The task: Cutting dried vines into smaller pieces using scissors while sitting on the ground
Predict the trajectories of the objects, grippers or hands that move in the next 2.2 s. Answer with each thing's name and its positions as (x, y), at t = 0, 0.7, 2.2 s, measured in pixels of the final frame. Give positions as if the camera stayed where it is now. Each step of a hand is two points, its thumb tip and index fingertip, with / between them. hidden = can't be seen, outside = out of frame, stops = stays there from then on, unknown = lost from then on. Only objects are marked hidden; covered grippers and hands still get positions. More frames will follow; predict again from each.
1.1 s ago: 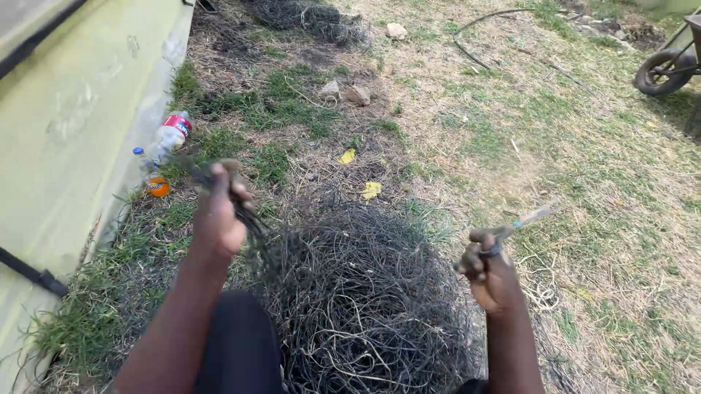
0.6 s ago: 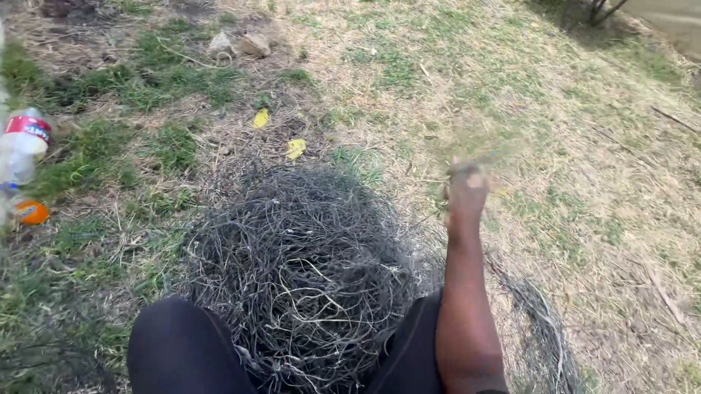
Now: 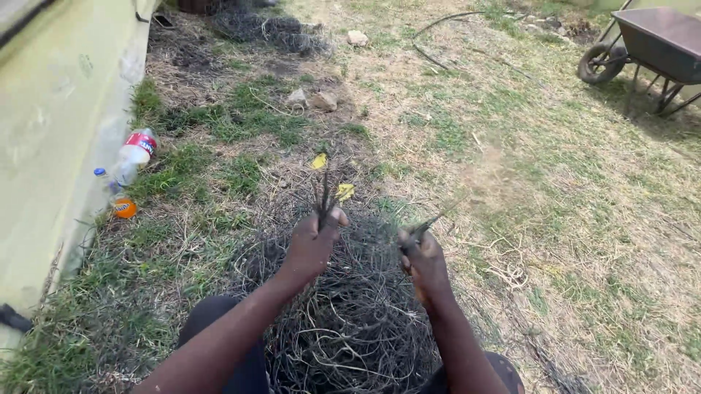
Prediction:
metal scissors: (419, 231) (361, 273) (351, 275)
bunch of dark dried vines: (324, 210) (316, 224) (329, 240)
left hand: (337, 212)/(348, 224) (320, 217)/(332, 227) (342, 246)/(345, 254)
right hand: (401, 229)/(405, 236) (351, 275)/(357, 272) (345, 298)/(356, 303)

